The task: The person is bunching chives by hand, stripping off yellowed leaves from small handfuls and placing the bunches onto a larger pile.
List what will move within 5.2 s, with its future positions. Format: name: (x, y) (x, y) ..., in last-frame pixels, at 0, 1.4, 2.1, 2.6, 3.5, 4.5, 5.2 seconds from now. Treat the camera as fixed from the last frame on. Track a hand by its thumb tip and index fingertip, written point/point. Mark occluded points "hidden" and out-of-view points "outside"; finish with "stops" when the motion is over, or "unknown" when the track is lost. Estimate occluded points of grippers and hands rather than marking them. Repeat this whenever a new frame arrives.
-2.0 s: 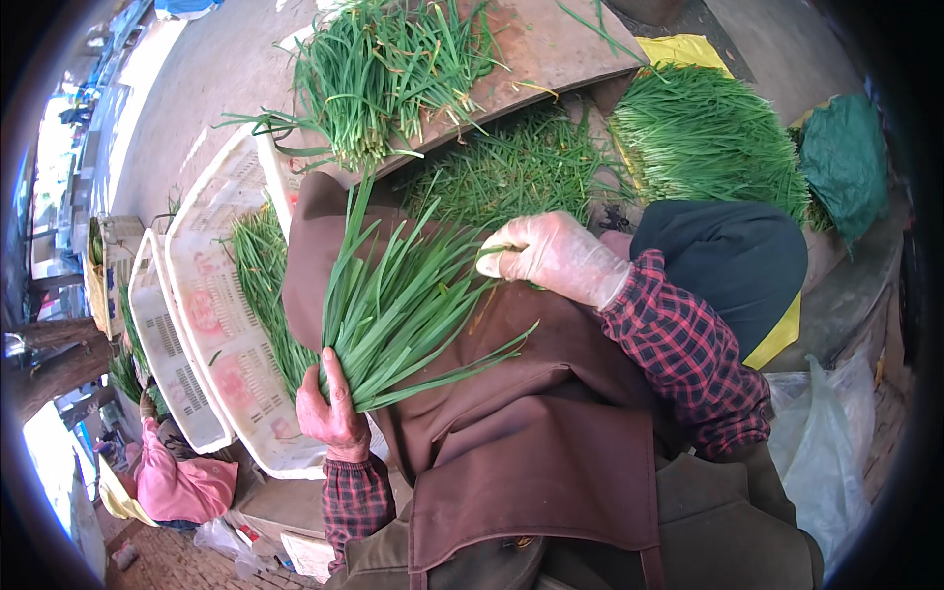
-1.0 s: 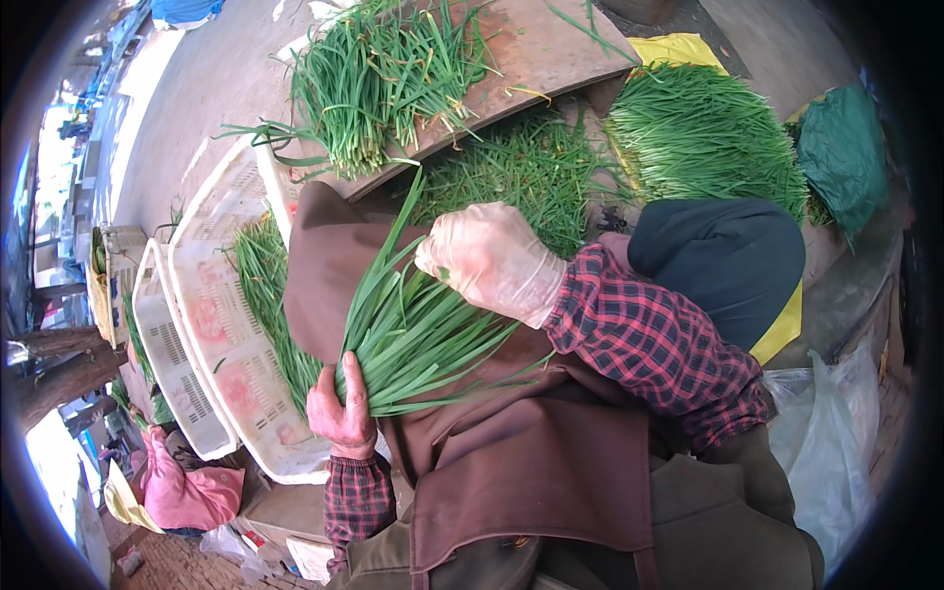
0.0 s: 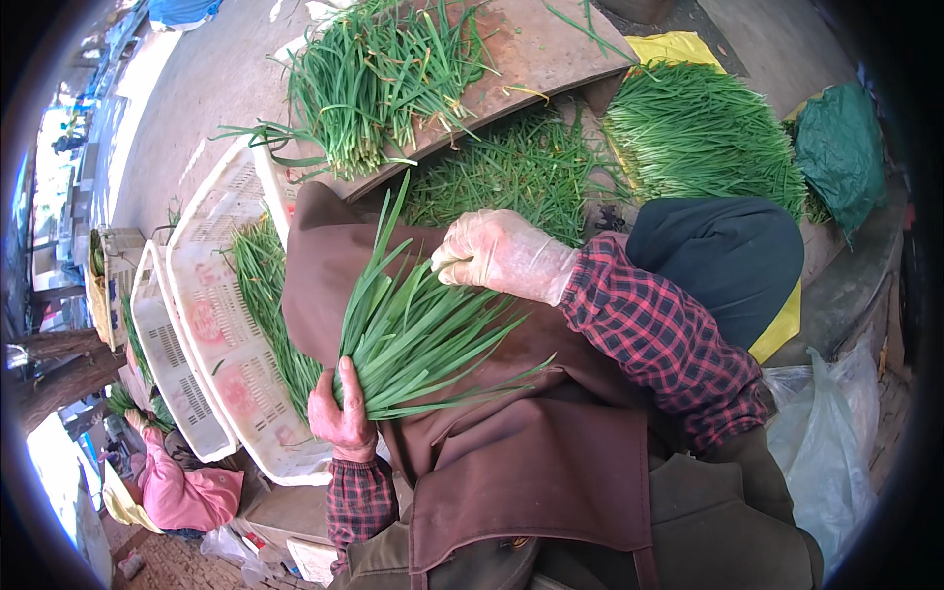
bunch of trimmed green chives: (413, 333) (401, 324) (408, 329) (414, 324) (395, 325) (403, 327) (404, 324)
right hand: (447, 281)/(439, 262) (487, 249)/(479, 233) (447, 255)/(436, 222) (485, 210)/(471, 208) (505, 184)/(493, 190) (480, 256)/(482, 271) (444, 211)/(452, 224)

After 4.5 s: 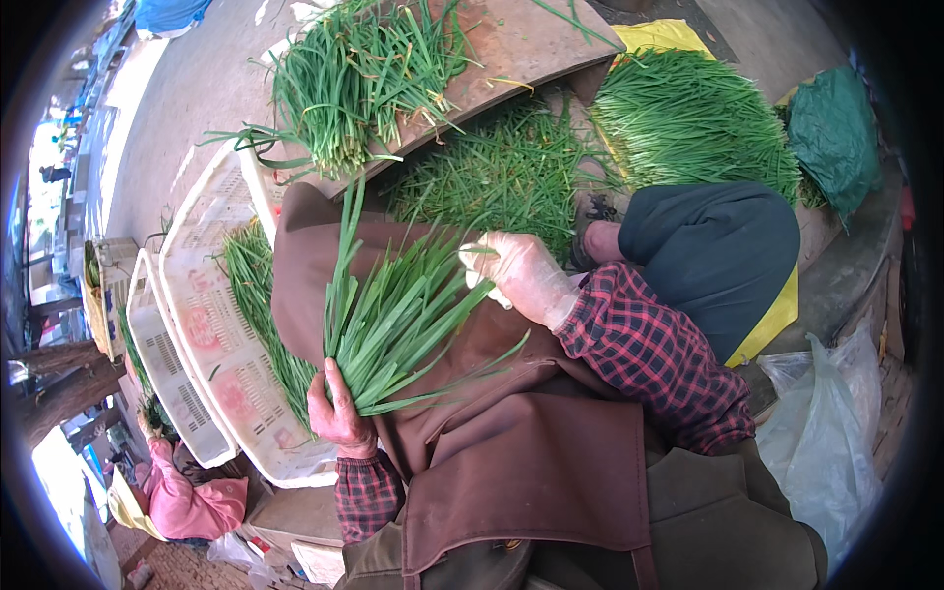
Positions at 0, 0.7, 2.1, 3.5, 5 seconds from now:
bunch of trimmed green chives: (394, 324) (394, 322) (379, 322) (368, 327) (422, 329)
left hand: (344, 378)/(324, 358) (343, 378)/(326, 355) (331, 375)/(308, 353) (397, 421)/(395, 400) (426, 420)/(419, 425)
right hand: (467, 250)/(470, 266) (429, 206)/(438, 219) (487, 253)/(476, 247) (459, 244)/(460, 212) (465, 305)/(471, 304)

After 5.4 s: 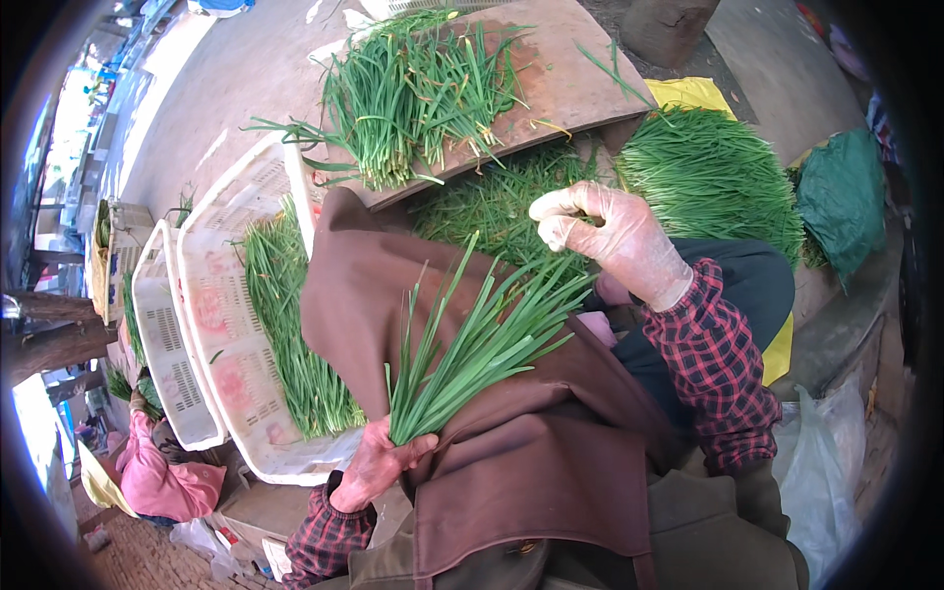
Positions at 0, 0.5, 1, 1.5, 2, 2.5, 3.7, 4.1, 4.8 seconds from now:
bunch of trimmed green chives: (465, 350) (461, 356) (424, 347) (430, 345) (427, 347) (434, 350) (416, 292) (418, 305) (416, 315)
left hand: (435, 443)/(429, 444) (433, 439)/(429, 440) (423, 443)/(421, 423) (425, 445)/(424, 422) (423, 445)/(422, 428) (428, 444)/(425, 434) (438, 409)/(435, 380) stops
right hand: (550, 224)/(545, 219) (458, 248)/(472, 262) (548, 210)/(542, 206) (477, 262)/(485, 277) (505, 242)/(501, 237) (536, 199)/(536, 181) (442, 352)/(425, 323) (477, 375)/(460, 348) (476, 338)/(482, 328)

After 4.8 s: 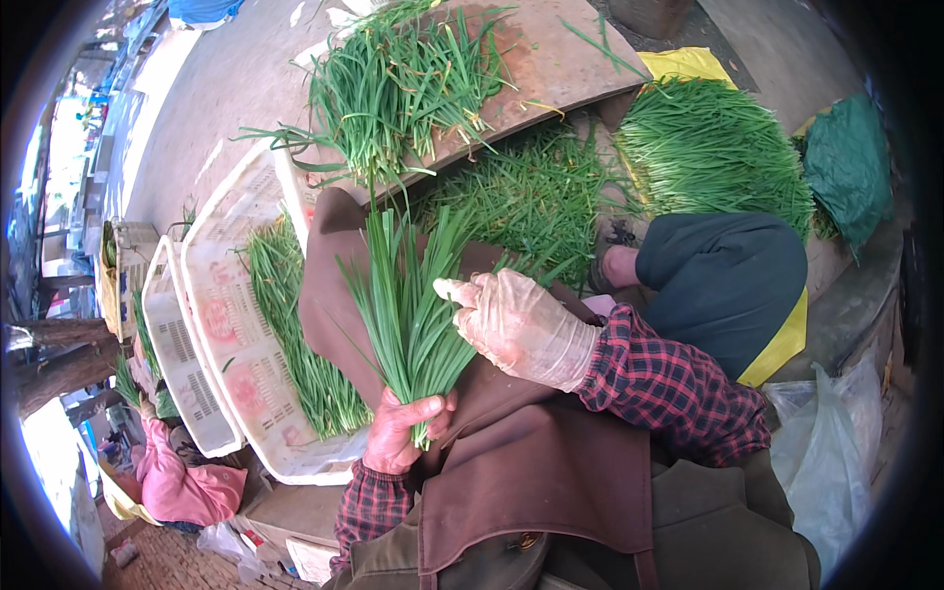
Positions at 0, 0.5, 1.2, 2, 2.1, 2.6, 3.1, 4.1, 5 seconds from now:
bunch of trimmed green chives: (413, 313) (412, 311) (394, 304) (418, 322) (412, 323) (431, 331) (433, 341) (376, 152) (840, 152)
left hand: (437, 402)/(439, 373) (432, 405)/(436, 377) (334, 360)/(329, 329) (351, 369)/(351, 347) (348, 371)/(346, 351) (359, 370)/(366, 355) (365, 372)/(371, 355) (437, 296)/(429, 277) (561, 147)/(515, 104)
right hand: (474, 333)/(479, 322) (474, 303)/(462, 288) (564, 199)/(555, 189) (503, 241)/(494, 245) (531, 213)/(523, 220) (464, 244)/(453, 220) (435, 270)/(422, 250) (477, 260)/(461, 217) (831, 132)/(818, 116)

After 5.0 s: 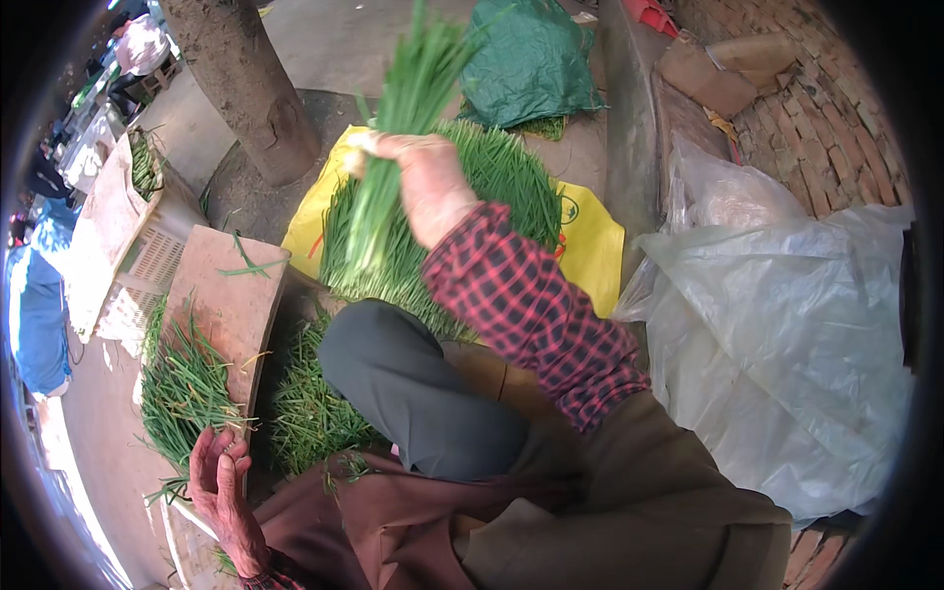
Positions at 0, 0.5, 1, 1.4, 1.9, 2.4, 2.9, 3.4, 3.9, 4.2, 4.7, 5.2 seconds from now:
bunch of trimmed green chives: (395, 145) (512, 233) (511, 237) hidden hidden hidden hidden hidden hidden hidden hidden hidden
handful of chives with yellowed leaves: hidden hidden hidden hidden hidden hidden (201, 389) (187, 390) (203, 366) (191, 369) (210, 335) (224, 369)
left hand: (224, 460)/(209, 432) (267, 461)/(260, 453) (267, 472)/(261, 464) (268, 471)/(266, 465) (281, 468)/(279, 461) (256, 463)/(256, 454) (223, 443)/(185, 453) (221, 449)/(216, 457) (226, 447)/(207, 453) (225, 444)/(204, 451) (226, 435)/(192, 451) (236, 426)/(231, 423)
right hand: (369, 148)/(355, 150) (480, 251)/(483, 256) (469, 273)/(486, 257) (438, 304)/(440, 273) unknown

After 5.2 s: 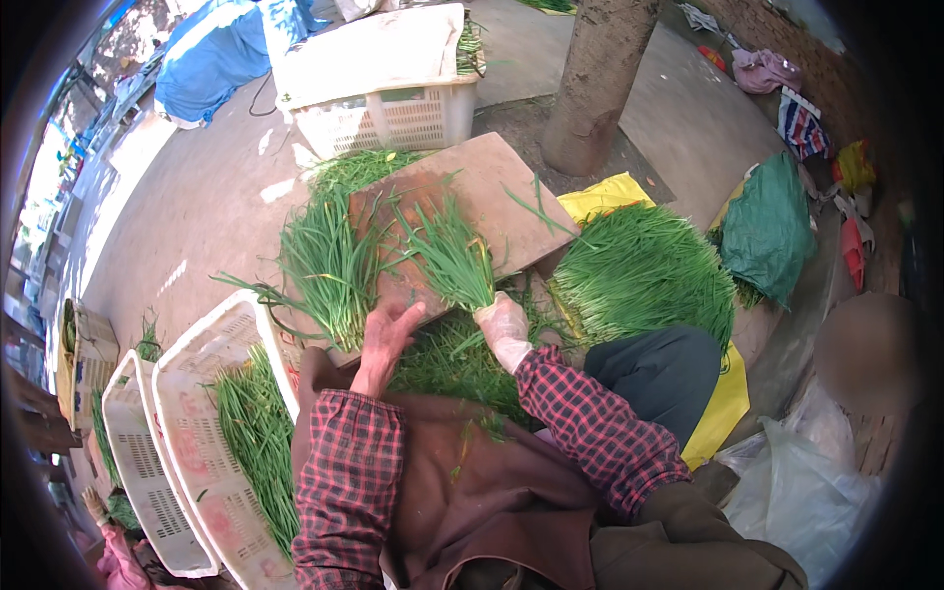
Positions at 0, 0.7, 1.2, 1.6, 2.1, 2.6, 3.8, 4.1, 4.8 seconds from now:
handful of chives with yellowed leaves: (453, 258) (433, 275) (452, 300) (452, 300) (439, 293) (454, 298) (453, 309) (445, 304) (433, 307)
left hand: (419, 309)/(399, 300) (431, 303)/(438, 293) (437, 308)/(440, 301) (443, 327)/(441, 311) (412, 314)/(450, 308) (418, 313)/(451, 305) (458, 332)/(458, 321) (452, 328)/(453, 322) (450, 328)/(451, 319)
right hand: (480, 306)/(490, 305) (451, 347)/(464, 311) (501, 307)/(482, 310) (475, 341)/(483, 327) (469, 360)/(469, 330) (495, 331)/(498, 321) (506, 321)/(504, 319) (516, 313)/(512, 307) (504, 330)/(505, 323)

